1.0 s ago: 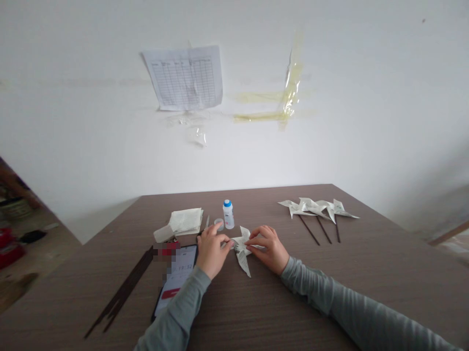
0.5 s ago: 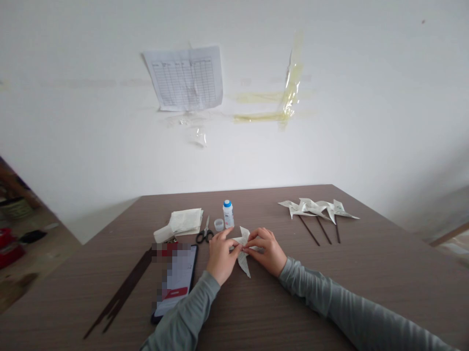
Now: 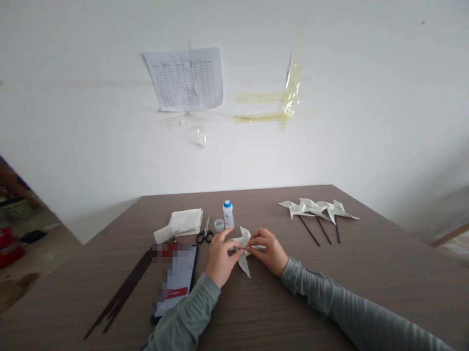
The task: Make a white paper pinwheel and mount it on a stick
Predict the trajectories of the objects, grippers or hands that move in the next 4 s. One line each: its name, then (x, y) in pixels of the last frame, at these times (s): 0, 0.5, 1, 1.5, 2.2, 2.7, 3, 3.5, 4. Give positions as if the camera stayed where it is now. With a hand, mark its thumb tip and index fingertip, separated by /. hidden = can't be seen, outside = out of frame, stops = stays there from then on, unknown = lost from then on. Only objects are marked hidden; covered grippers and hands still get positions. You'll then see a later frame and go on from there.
left hand: (238, 250)/(241, 250) (237, 247)/(241, 248) (231, 240)/(235, 242) (234, 244)/(237, 244) (239, 244)/(239, 237) (240, 244)/(241, 244) (240, 248)/(241, 246) (243, 252)/(245, 249) (243, 252)/(245, 249)
right hand: (244, 247)/(244, 249) (245, 248)/(246, 249) (248, 245)/(249, 247) (249, 247)/(249, 247) (247, 247)/(249, 248) (248, 249)/(248, 249) (249, 248)/(248, 249) (251, 246)/(250, 249) (251, 248)/(253, 241)

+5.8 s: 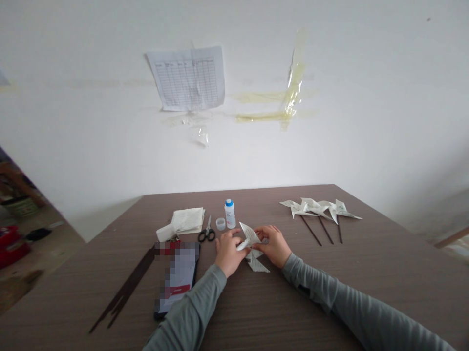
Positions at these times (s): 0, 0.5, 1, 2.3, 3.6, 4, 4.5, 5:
left hand: (247, 250)/(246, 251) (244, 249)/(246, 250) (245, 249)/(247, 248) (231, 250)/(234, 243) (147, 260)/(153, 265) (147, 257)/(151, 263) (149, 252)/(153, 258) (142, 251)/(146, 255)
right hand: (252, 246)/(250, 235) (252, 246)/(251, 241) (252, 247)/(251, 245) (258, 245)/(254, 233) (266, 239)/(263, 236) stops

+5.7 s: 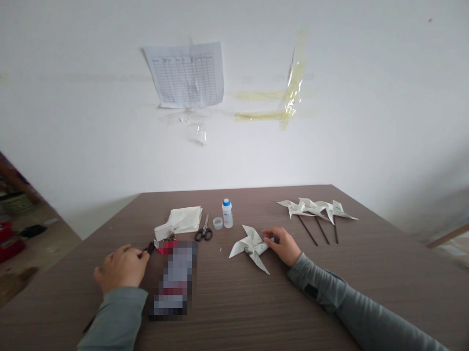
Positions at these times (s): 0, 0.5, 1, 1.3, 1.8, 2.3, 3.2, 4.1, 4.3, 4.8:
white paper pinwheel: (251, 248) (251, 248) (253, 247) (252, 248) (252, 248) (251, 247) (261, 240) stops
thin brown stick: (147, 252) (172, 242) (239, 242) (243, 246) (242, 246) (230, 242) (232, 240) (246, 241) stops
left hand: (137, 251)/(143, 256) (170, 236)/(172, 244) (231, 244)/(235, 249) (236, 247)/(240, 250) (232, 250)/(236, 253) (222, 245)/(226, 248) (221, 246)/(230, 243) (232, 246)/(242, 245) stops
right hand: (264, 239)/(260, 236) (263, 237)/(259, 234) (252, 239)/(249, 237) (247, 239)/(248, 240) (251, 234)/(252, 238) (252, 248)/(256, 241) (262, 237)/(260, 237) (268, 230)/(261, 233) (268, 230)/(262, 232) (268, 229)/(262, 228)

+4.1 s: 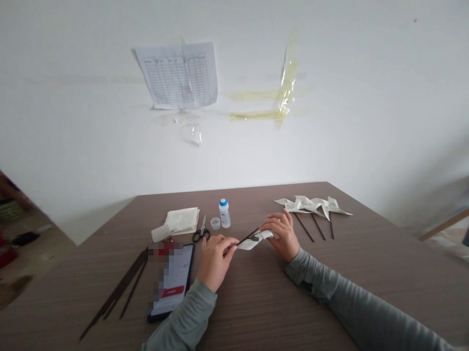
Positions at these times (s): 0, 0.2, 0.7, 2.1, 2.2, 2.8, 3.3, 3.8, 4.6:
white paper pinwheel: (257, 238) (257, 238) (257, 236) (261, 245) (261, 248) (261, 252) stops
thin brown stick: (243, 241) (242, 241) (243, 240) (241, 255) stops
right hand: (264, 229)/(258, 232) (264, 229)/(258, 231) (265, 228)/(258, 227) (262, 243)/(263, 244) (262, 246)/(265, 249) (264, 252)/(269, 253) (265, 251)/(270, 252) (264, 253)/(264, 251) (262, 252)/(263, 250)

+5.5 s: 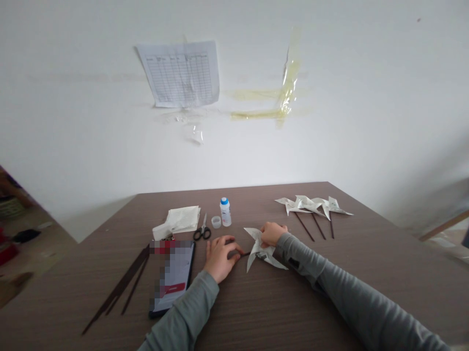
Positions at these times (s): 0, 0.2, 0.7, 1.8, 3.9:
white paper pinwheel: (262, 249) (262, 249) (261, 248) (260, 245) (251, 212)
thin brown stick: (245, 254) (244, 255) (242, 255) (241, 255) (239, 232)
left hand: (235, 256)/(243, 255) (235, 257)/(243, 255) (235, 256)/(242, 247) (236, 255)/(240, 247) (229, 242)/(227, 247)
right hand: (266, 248)/(259, 245) (266, 248)/(259, 246) (264, 249)/(259, 246) (260, 247)/(261, 244) (263, 216)/(261, 218)

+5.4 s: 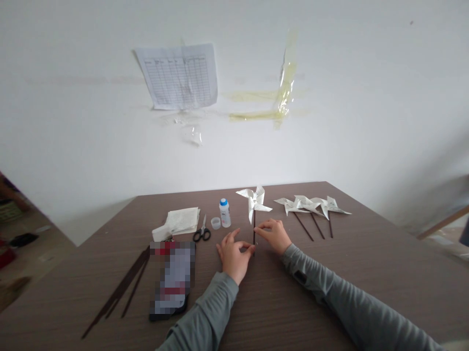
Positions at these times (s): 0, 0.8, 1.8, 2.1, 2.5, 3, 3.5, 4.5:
white paper pinwheel: (254, 202) (262, 213) (269, 212) (275, 209) (277, 208) (280, 207) stops
thin brown stick: (254, 229) (272, 239) (280, 236) (286, 233) (290, 230) stops
left hand: (250, 248)/(252, 252) (246, 258)/(248, 244) (244, 259)/(248, 244) (244, 259)/(248, 244) (244, 259)/(248, 244) (243, 259)/(248, 244) (243, 259)/(248, 244) (200, 261)/(207, 255)
right hand: (252, 230)/(253, 233) (271, 237)/(270, 239) (279, 235)/(272, 229) (285, 232)/(279, 227) (289, 230)/(282, 225) (294, 226)/(286, 223) (267, 235)/(260, 226) (257, 251)/(249, 239)

